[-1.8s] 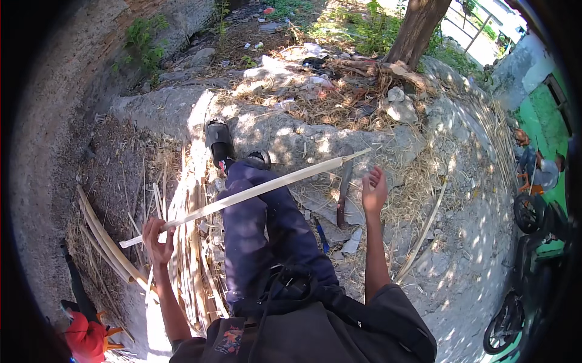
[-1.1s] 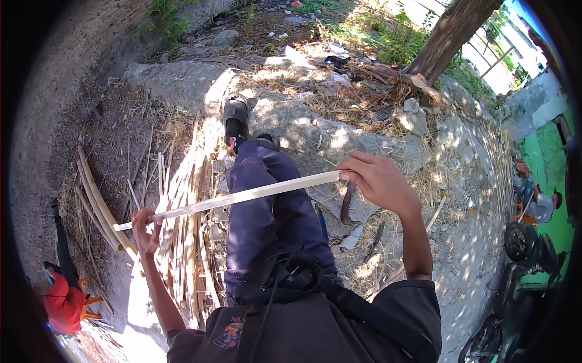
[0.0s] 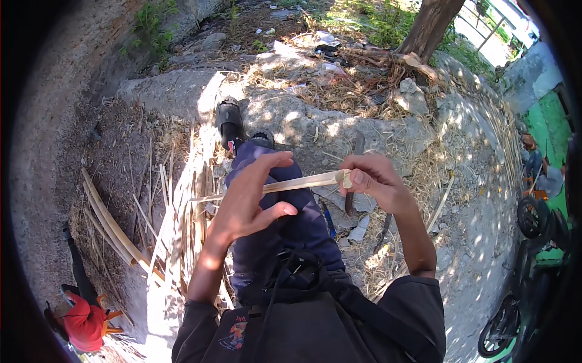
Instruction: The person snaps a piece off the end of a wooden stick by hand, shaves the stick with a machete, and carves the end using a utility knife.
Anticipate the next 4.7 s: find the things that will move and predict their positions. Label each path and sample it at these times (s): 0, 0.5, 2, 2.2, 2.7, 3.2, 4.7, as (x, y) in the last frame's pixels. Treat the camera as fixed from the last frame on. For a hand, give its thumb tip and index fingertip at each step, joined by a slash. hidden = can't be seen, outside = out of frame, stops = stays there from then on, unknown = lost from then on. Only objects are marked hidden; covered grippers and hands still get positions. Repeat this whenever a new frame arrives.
long pale wooden stick: (271, 188) (255, 205) (251, 210) (254, 206) (242, 198) (261, 188) (221, 238)
machete with a dark handle: (355, 163) (355, 163) (355, 163) (355, 163) (355, 163) (355, 163) (332, 176)
left hand: (300, 211)/(286, 157) (301, 186)/(292, 191) (297, 185)/(284, 210) (298, 178)/(287, 199) (266, 174)/(267, 190) (278, 183)/(271, 182) (276, 183)/(263, 184)
right hand: (350, 176)/(340, 182) (335, 186)/(349, 164) (342, 150)/(328, 163) (335, 155)/(329, 148) (355, 159)/(344, 159) (366, 212)/(370, 209) (362, 201)/(362, 205)

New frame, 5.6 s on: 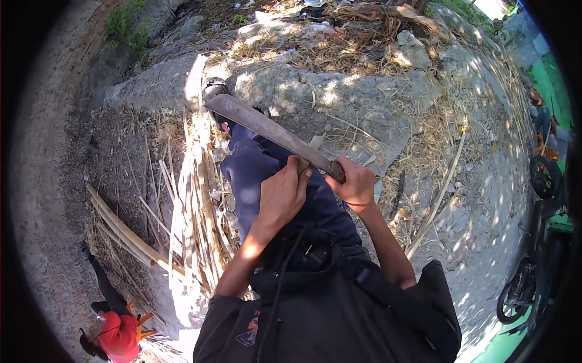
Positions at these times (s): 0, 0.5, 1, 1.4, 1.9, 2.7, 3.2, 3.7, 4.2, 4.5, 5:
long pale wooden stick: (271, 216) (285, 216) (284, 215) (288, 219) (276, 218) (285, 217) (273, 213) (264, 211) (264, 213) (260, 215) (256, 213)
machete with a dark handle: (280, 136) (302, 118) (292, 119) (315, 97) (324, 107) (312, 108) (288, 116) (376, 132) (297, 115) (276, 138) (276, 121)
left hand: (306, 169)/(297, 164) (320, 176)/(312, 179) (315, 176)/(304, 177) (318, 180)/(311, 182) (309, 159)/(314, 174) (318, 173)/(308, 177) (305, 161)/(298, 166) (288, 148)/(300, 168) (300, 155)/(303, 171) (294, 160)/(294, 167) (295, 153)/(293, 169)
right hand: (326, 177)/(337, 164) (333, 168)/(345, 160) (330, 160)/(342, 154) (334, 150)/(344, 143) (341, 161)/(351, 157) (333, 153)/(341, 150) (316, 151)/(325, 149) (363, 154)/(367, 165) (333, 174)/(344, 168) (319, 176)/(339, 165) (318, 161)/(341, 152)

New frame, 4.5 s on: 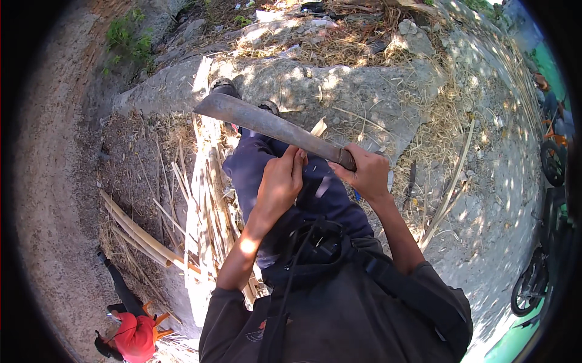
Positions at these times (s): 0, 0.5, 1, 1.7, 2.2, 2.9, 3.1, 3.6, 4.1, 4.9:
long pale wooden stick: (271, 207) (267, 205) (271, 203) (275, 207) (282, 194) (282, 194) (281, 192) (276, 188) (280, 195) (269, 205)
machete with a dark handle: (280, 129) (283, 114) (284, 120) (305, 96) (293, 112) (291, 121) (288, 116) (359, 62) (295, 115) (280, 121)
left hand: (302, 152)/(302, 159) (302, 145)/(301, 161) (303, 143)/(302, 159) (306, 165)/(310, 169) (311, 159)/(308, 176) (311, 157)/(308, 177) (310, 156)/(306, 176) (291, 157)/(287, 180) (303, 165)/(295, 187) (294, 173)/(293, 183)
right hand: (328, 167)/(348, 155) (326, 152)/(349, 142) (328, 158)/(346, 144) (340, 146)/(359, 143) (337, 153)/(358, 143) (336, 152)/(358, 142) (335, 146)/(357, 137) (379, 121)/(390, 127) (343, 149)/(361, 138) (334, 164)/(356, 156)

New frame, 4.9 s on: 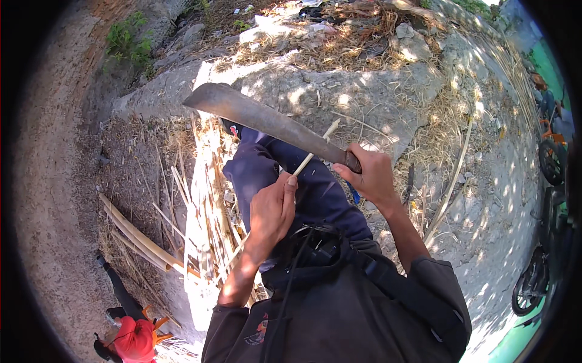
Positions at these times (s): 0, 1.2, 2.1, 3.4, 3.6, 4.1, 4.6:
long pale wooden stick: (268, 209) (280, 213) (221, 223) (220, 150) (220, 128) (282, 128) (277, 153)
machete with a dark handle: (278, 126) (292, 108) (423, 171) (497, 89) (450, 23) (358, 75) (363, 107)
left hand: (292, 177)/(292, 187) (307, 188)/(299, 197) (210, 210)/(227, 230) (243, 84)/(246, 103) (260, 59)/(262, 79) (323, 81)/(320, 93) (304, 110)/(299, 119)
right hand: (331, 168)/(353, 160) (341, 156)/(360, 147) (408, 176)/(410, 181) (487, 101)/(481, 109) (448, 36)/(440, 46) (353, 84)/(352, 96) (355, 125)/(360, 129)

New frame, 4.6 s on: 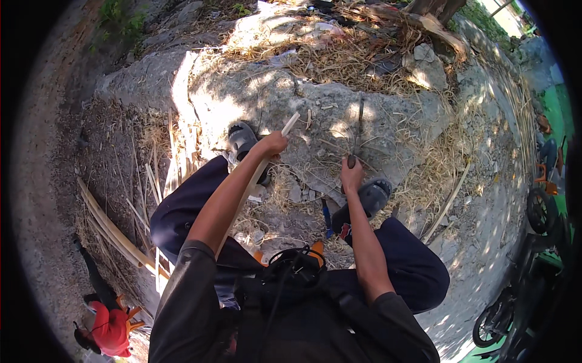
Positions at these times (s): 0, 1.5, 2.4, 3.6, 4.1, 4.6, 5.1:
long pale wooden stick: (253, 180) (221, 215) (162, 208) (208, 189) (245, 185) (250, 189) (230, 219)
machete with a dark handle: (357, 139) (321, 161) (300, 168) (300, 168) (298, 163) (301, 164) (304, 177)
left hand: (289, 133)/(282, 142) (250, 174)/(241, 177) (176, 155)/(179, 156) (229, 141)/(225, 151) (278, 142)/(274, 151) (280, 136)/(282, 148) (276, 144)/(285, 164)
right hand: (345, 156)/(349, 160) (328, 192)/(336, 183) (252, 202)/(245, 188) (324, 128)/(328, 106) (301, 183)/(313, 176) (303, 197)/(318, 188) (304, 193)/(309, 191)

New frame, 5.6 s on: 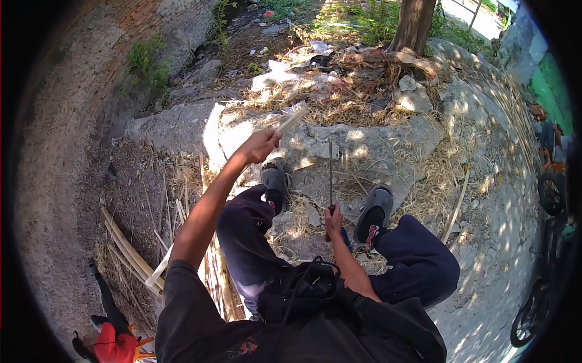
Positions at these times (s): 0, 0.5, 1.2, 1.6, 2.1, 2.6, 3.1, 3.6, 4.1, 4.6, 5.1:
long pale wooden stick: (227, 180) (259, 185) (271, 188) (273, 189) (276, 191) (273, 192) (273, 193) (275, 189) (274, 188) (275, 190) (269, 196)
machete with a dark handle: (330, 189) (340, 167) (341, 158) (331, 157) (332, 156) (331, 157) (331, 158) (331, 158) (329, 155) (327, 160) (326, 171)
left hand: (281, 134)/(275, 147) (303, 152)/(300, 158) (316, 159)/(309, 170) (316, 162)/(309, 171) (316, 163)/(310, 172) (315, 163)/(309, 172) (315, 164)/(310, 175) (303, 169)/(295, 182) (303, 166)/(295, 177) (298, 173)/(292, 184) (298, 179)/(293, 188)
right hand: (325, 209)/(329, 208) (333, 190)/(344, 187) (340, 183)/(347, 181) (331, 182)/(337, 176) (329, 178)/(333, 179) (329, 180)/(333, 181) (329, 180)/(334, 181) (328, 180)/(333, 182) (329, 171)/(331, 176) (325, 180)/(329, 184) (327, 189)/(330, 193)

